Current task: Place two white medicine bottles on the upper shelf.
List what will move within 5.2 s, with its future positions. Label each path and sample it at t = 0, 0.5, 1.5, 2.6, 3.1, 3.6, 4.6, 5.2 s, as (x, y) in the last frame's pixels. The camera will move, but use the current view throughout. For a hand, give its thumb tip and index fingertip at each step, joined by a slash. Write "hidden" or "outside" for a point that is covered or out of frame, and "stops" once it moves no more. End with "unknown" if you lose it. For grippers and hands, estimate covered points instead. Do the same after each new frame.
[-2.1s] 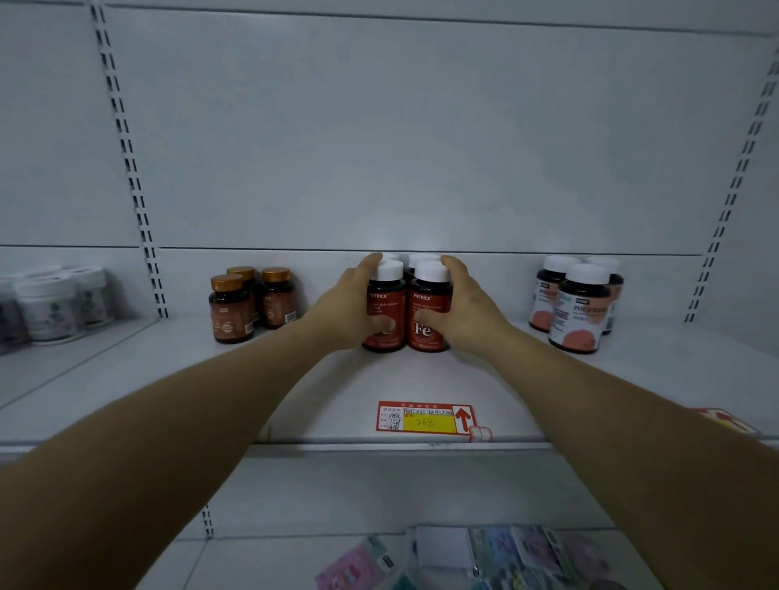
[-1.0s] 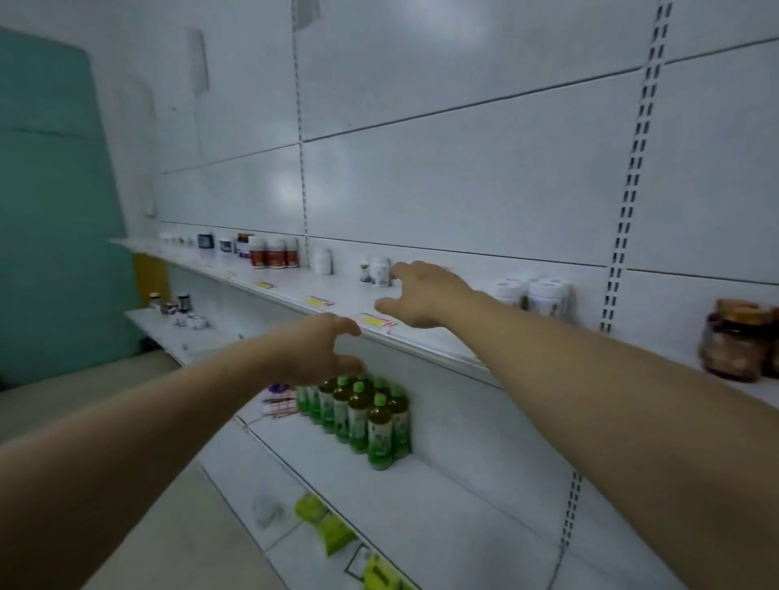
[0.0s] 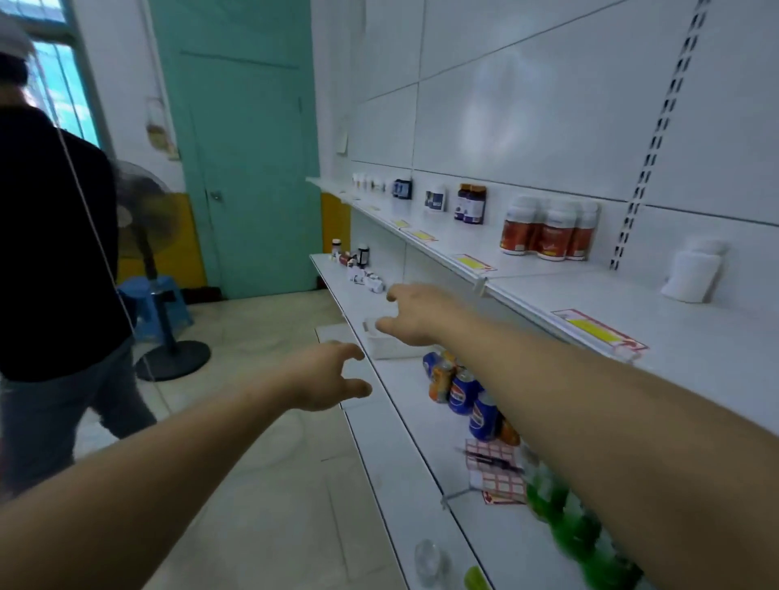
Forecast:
white bottle with blue line label: hidden hidden (330, 243) (350, 262) (337, 264) (314, 227) (296, 194) (294, 195)
white bottle with green and gold label: hidden hidden (337, 247) (353, 274) (349, 276) (321, 236) (286, 189) (272, 189)
left hand: (372, 385)/(364, 352) (313, 296)/(316, 284) (322, 257)/(326, 254) (345, 274)/(356, 270) (340, 270)/(344, 274) (321, 229)/(323, 233) (298, 188)/(304, 188) (295, 192)/(299, 187)
right hand: (375, 319)/(389, 293) (339, 271)/(353, 261) (339, 249)/(349, 250) (350, 276)/(363, 274) (345, 276)/(353, 278) (326, 236)/(326, 237) (294, 189)/(298, 191) (278, 186)/(286, 189)

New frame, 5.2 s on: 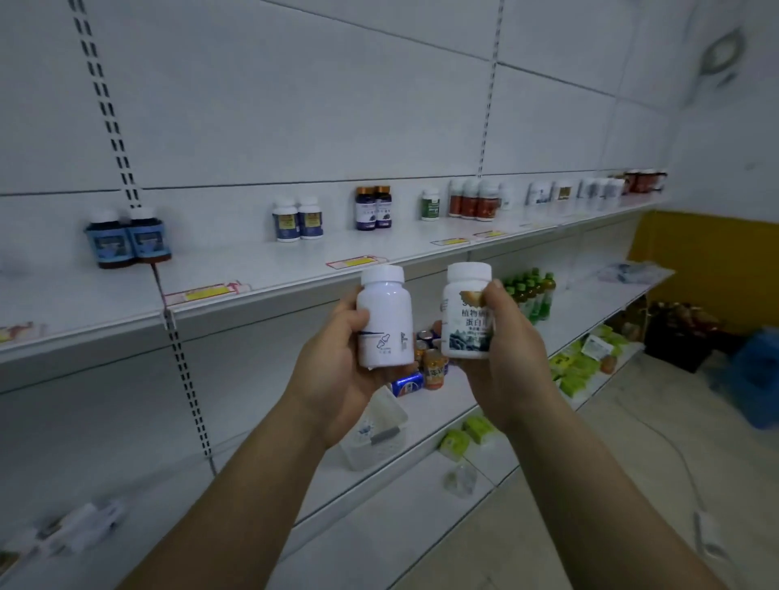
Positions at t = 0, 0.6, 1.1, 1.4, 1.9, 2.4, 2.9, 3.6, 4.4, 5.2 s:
white bottle with blue line label: (385, 317) (449, 254) (527, 240) (596, 235) (603, 223) (587, 211) (576, 201) (519, 207) (487, 203) (482, 203)
white bottle with green and gold label: (467, 311) (491, 242) (572, 226) (649, 220) (647, 211) (624, 200) (629, 188) (572, 195) stops
left hand: (366, 312)/(385, 286) (438, 243)/(451, 229) (524, 230)/(533, 217) (599, 226)/(610, 214) (609, 218)/(616, 205) (599, 206)/(601, 194) (608, 193)/(598, 183) (548, 202)/(538, 183) (515, 198)/(505, 181) (575, 209)/(550, 208)
right hand: (480, 283)/(455, 286) (500, 226)/(482, 230) (579, 212)/(564, 215) (653, 207)/(641, 210) (650, 200)/(637, 203) (624, 191)/(615, 193) (625, 175)/(605, 183) (562, 193)/(557, 190) (562, 194)/(556, 178) (566, 193)/(558, 182)

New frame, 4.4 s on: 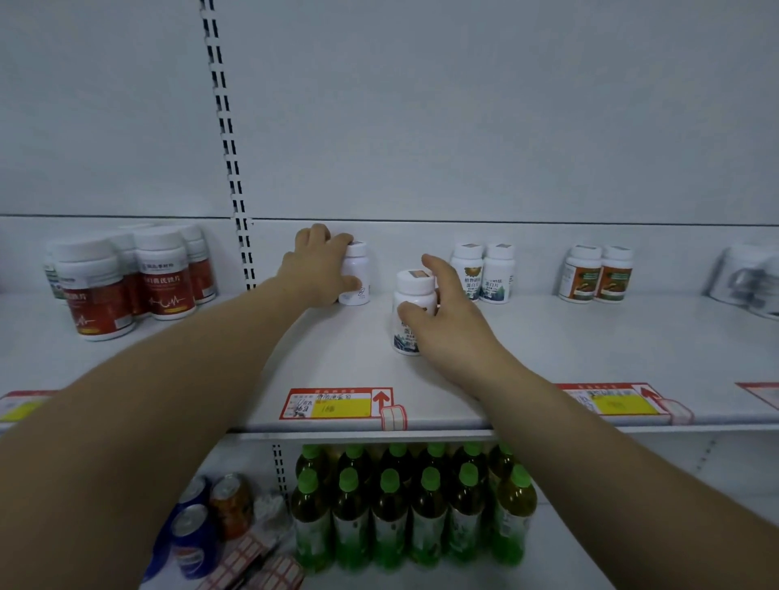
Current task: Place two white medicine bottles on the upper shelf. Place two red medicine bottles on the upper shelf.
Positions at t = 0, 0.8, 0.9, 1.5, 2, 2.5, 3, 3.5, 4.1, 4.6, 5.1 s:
white bottle with green and gold label: (414, 313) (500, 303) (496, 300) (480, 286) (480, 302) hidden hidden hidden hidden hidden hidden
left hand: (355, 279)/(346, 235) (472, 356)/(434, 326) (471, 361)/(435, 328) (472, 359)/(440, 326) (382, 348)/(355, 308) outside outside outside outside outside outside
right hand: (405, 300)/(419, 248) (488, 295)/(495, 256) (482, 294)/(489, 255) (469, 282)/(475, 252) (403, 254)/(429, 210) outside outside outside outside outside outside

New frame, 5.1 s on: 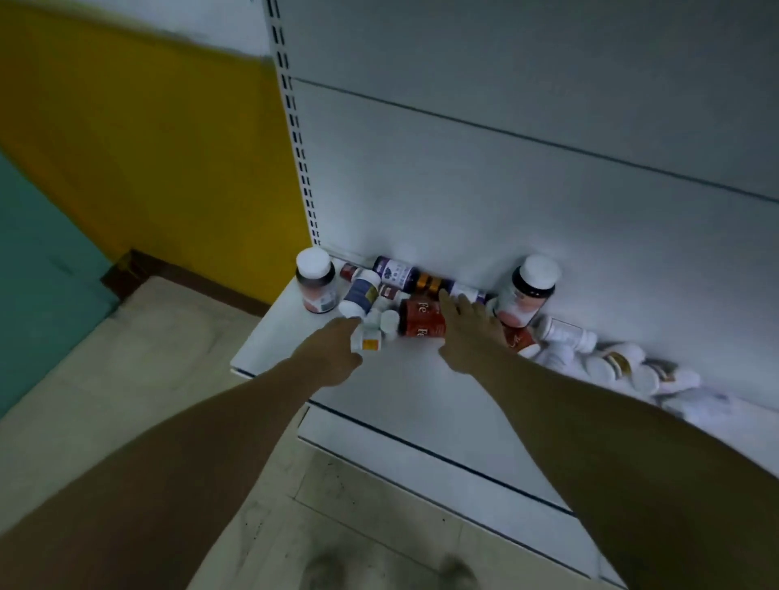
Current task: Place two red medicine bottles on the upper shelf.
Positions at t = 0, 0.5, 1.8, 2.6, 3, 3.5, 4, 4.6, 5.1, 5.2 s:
small white bottle with yellow label: (368, 342) (365, 334) hidden hidden hidden outside outside hidden hidden hidden

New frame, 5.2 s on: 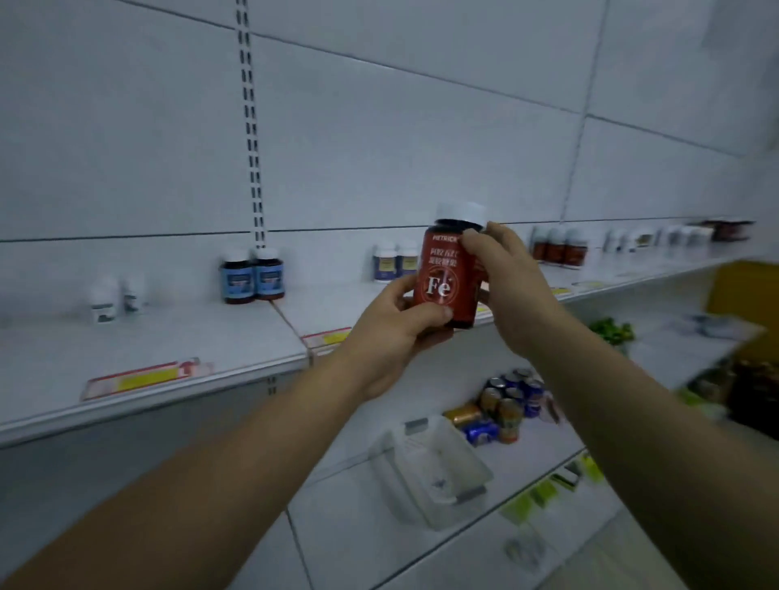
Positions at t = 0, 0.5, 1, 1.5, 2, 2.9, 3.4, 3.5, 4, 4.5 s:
red Fe bottle with white cap: (450, 268) (701, 295) (770, 279) outside outside outside (761, 230) stops
left hand: (447, 314)/(438, 280) (711, 331)/(695, 295) (769, 297)/(759, 268) outside outside outside (771, 236)/(749, 224) (767, 236)/(747, 219) (761, 239)/(744, 222) (756, 238)/(741, 226)
right hand: (463, 233)/(465, 225) (735, 286)/(727, 282) outside outside outside outside (764, 236)/(758, 232) (757, 237)/(751, 235) (745, 241)/(729, 240) (744, 242)/(727, 240)

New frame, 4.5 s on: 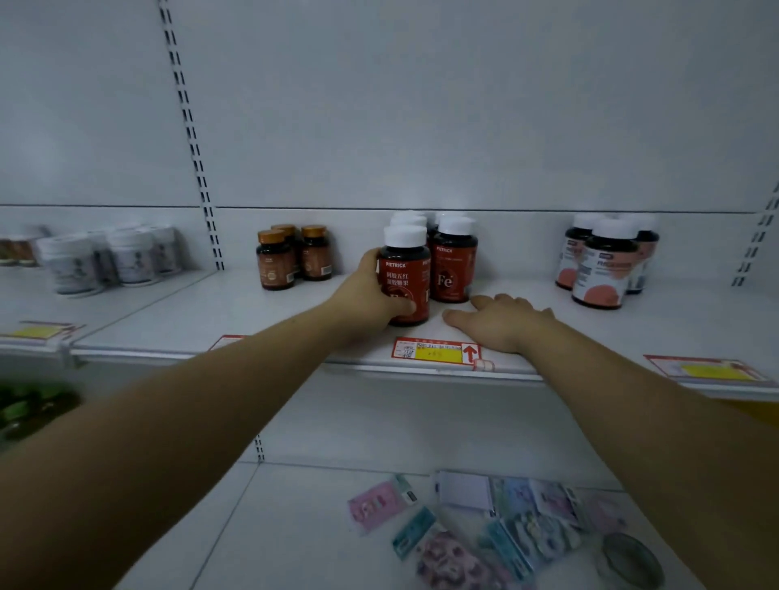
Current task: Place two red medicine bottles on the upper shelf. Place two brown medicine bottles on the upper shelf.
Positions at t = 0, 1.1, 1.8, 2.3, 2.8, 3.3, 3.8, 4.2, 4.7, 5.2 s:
red Fe bottle with white cap: (404, 276) (374, 305) hidden hidden hidden hidden hidden hidden hidden hidden
left hand: (416, 305)/(390, 250) (186, 310)/(183, 254) outside outside outside outside outside outside outside outside
right hand: (443, 312)/(474, 295) (215, 219)/(258, 189) outside outside outside outside outside outside outside outside

